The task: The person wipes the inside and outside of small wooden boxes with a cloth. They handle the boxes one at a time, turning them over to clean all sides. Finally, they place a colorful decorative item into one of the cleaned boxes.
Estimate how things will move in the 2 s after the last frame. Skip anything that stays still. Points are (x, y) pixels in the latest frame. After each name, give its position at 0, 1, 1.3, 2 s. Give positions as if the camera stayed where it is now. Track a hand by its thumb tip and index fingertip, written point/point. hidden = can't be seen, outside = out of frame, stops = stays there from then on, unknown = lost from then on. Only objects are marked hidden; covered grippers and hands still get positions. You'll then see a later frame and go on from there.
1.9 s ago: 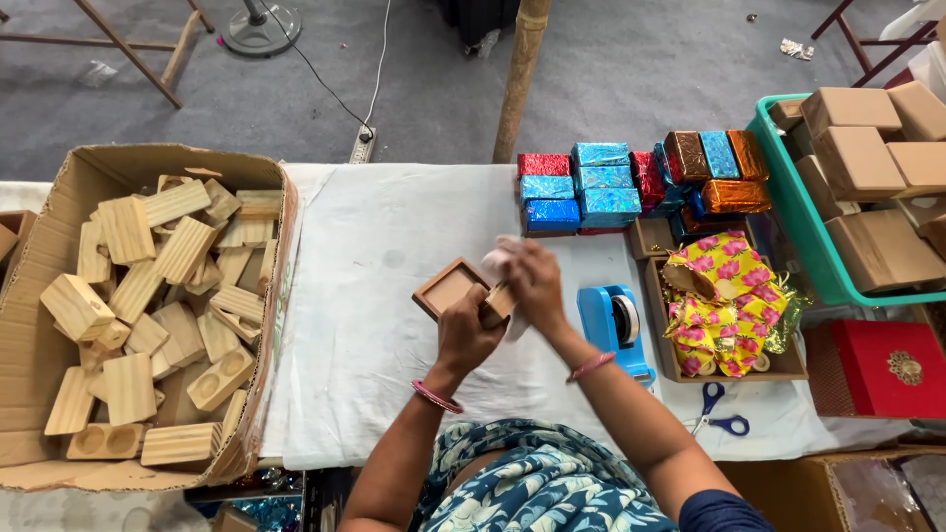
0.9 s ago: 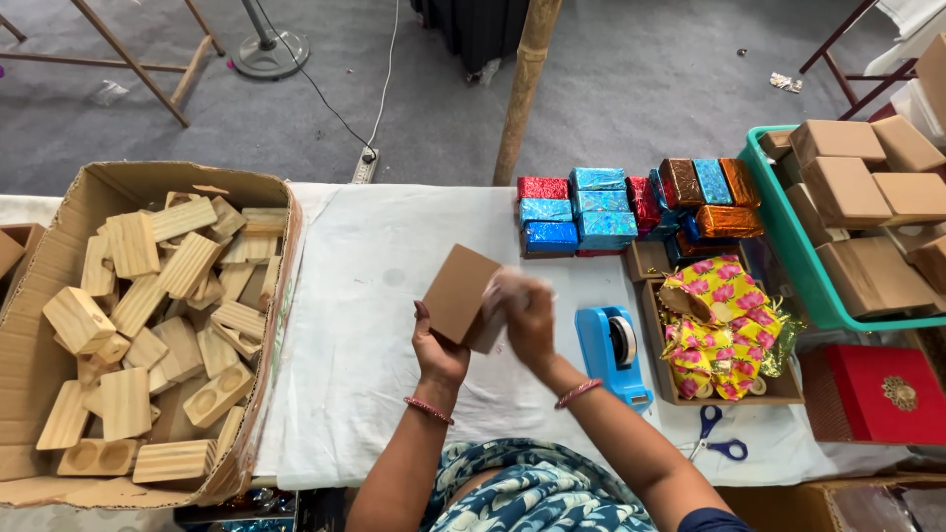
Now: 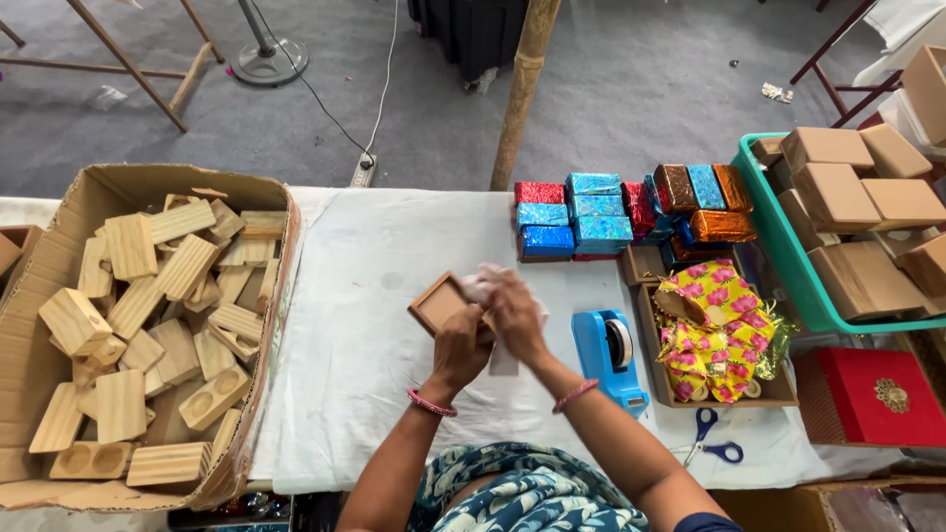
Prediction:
small hinged wooden box: (452, 310) (463, 335) (463, 335) (473, 333)
pale pink wiping cloth: (491, 296) (516, 350) (479, 348) (513, 333)
left hand: (484, 328)/(483, 314) (473, 372)/(451, 343) (475, 365)/(438, 332) (474, 371)/(445, 317)
right hand: (501, 293)/(497, 280) (470, 371)/(456, 366) (485, 354)/(482, 342) (486, 342)/(479, 327)

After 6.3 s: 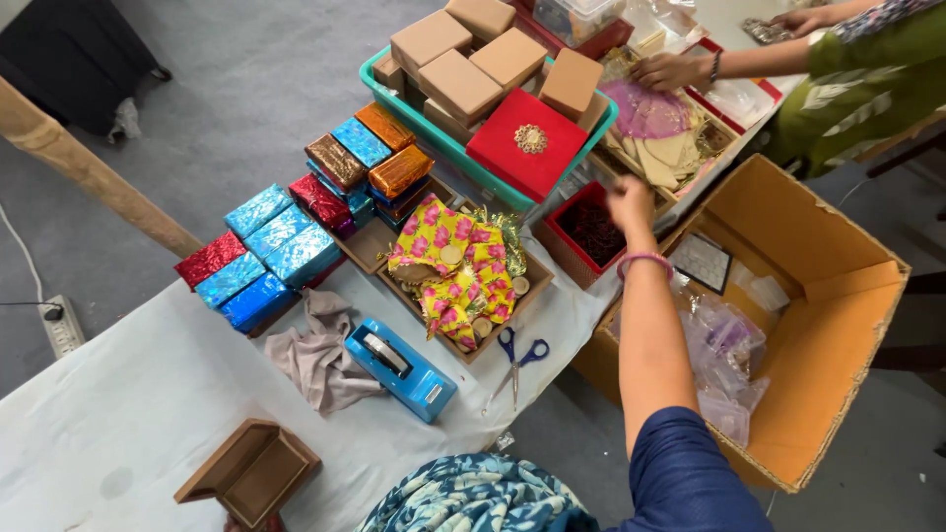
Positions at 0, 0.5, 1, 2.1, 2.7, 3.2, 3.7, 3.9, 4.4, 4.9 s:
yellow and pink floral pouch: (433, 245) (433, 245) (433, 245) (452, 240) (456, 240) (336, 403) (374, 458) (362, 442) (338, 477) (300, 467)
dark red beaded string: hidden hidden (621, 156) (352, 413) (345, 429) hidden hidden hidden (305, 451) hidden
right hand: (604, 188)/(609, 181) (599, 229)/(605, 223) (627, 158)/(636, 156) (424, 262)/(428, 233) (431, 265)/(430, 252) (344, 375)/(341, 367) (314, 410)/(307, 429) (330, 389)/(322, 401) (302, 417)/(291, 440) (279, 492)/(267, 460)

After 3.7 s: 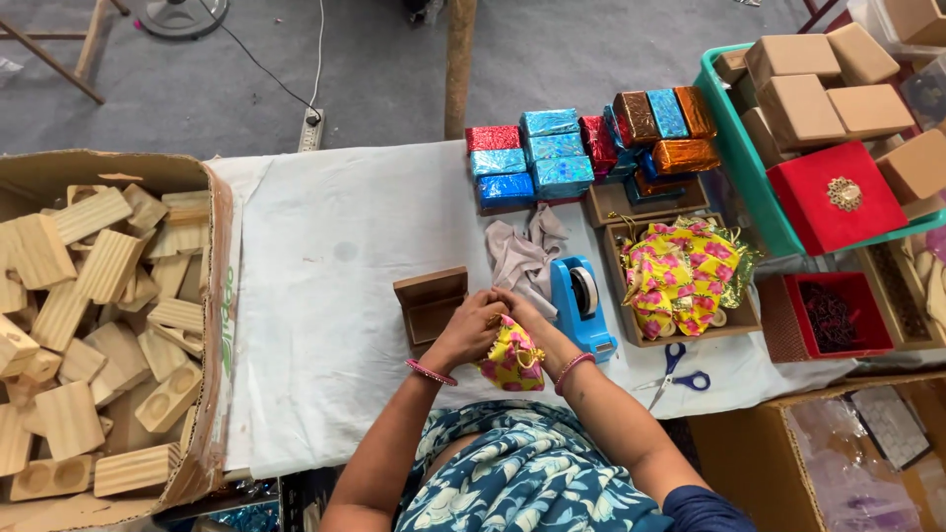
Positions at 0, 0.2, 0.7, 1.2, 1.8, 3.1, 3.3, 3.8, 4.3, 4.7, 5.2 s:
yellow and pink floral pouch: (511, 356) (510, 338) (482, 349) (476, 319) (482, 321) (460, 352) (458, 340) (482, 319) (476, 338) stops
left hand: (500, 324)/(504, 314) (483, 310)/(488, 299) (466, 298)/(461, 289) (459, 292)/(464, 274) (462, 327)/(456, 290) (445, 308)/(449, 303) (451, 303)/(459, 280) (467, 324)/(467, 300) (461, 335)/(467, 319) (447, 340)/(452, 322) (463, 350)/(468, 335)
right hand: (492, 290)/(481, 300) (511, 283)/(501, 288) (505, 283)/(486, 295) (484, 319)/(478, 295) (493, 315)/(489, 281) (470, 353)/(458, 315) (464, 345)/(474, 296) (489, 317)/(483, 292) (489, 308)/(479, 303) (483, 354)/(475, 326) (478, 317)/(470, 310)

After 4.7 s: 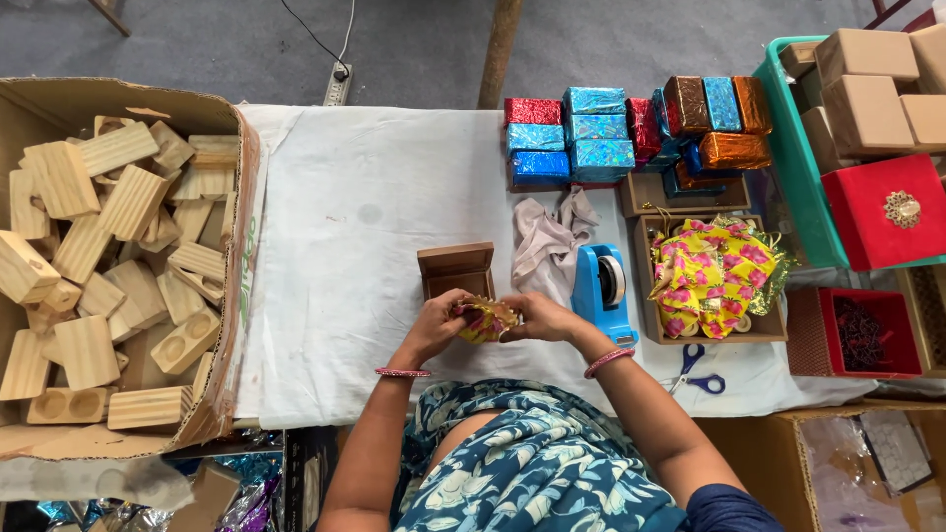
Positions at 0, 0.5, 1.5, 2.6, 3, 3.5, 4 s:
yellow and pink floral pouch: (486, 319) (489, 319) (462, 294) (462, 295) (459, 295) (466, 291) (458, 295)
left hand: (465, 317)/(471, 300) (480, 330)/(487, 315) (444, 316)/(448, 305) (443, 294)/(444, 286) (449, 324)/(442, 306) (450, 301)/(447, 303) (436, 307)/(412, 287)
right hand: (500, 335)/(494, 307) (498, 298)/(491, 290) (477, 316)/(466, 300) (474, 296)/(471, 287) (484, 307)/(478, 296) (486, 300)/(484, 287) (478, 287)/(475, 254)

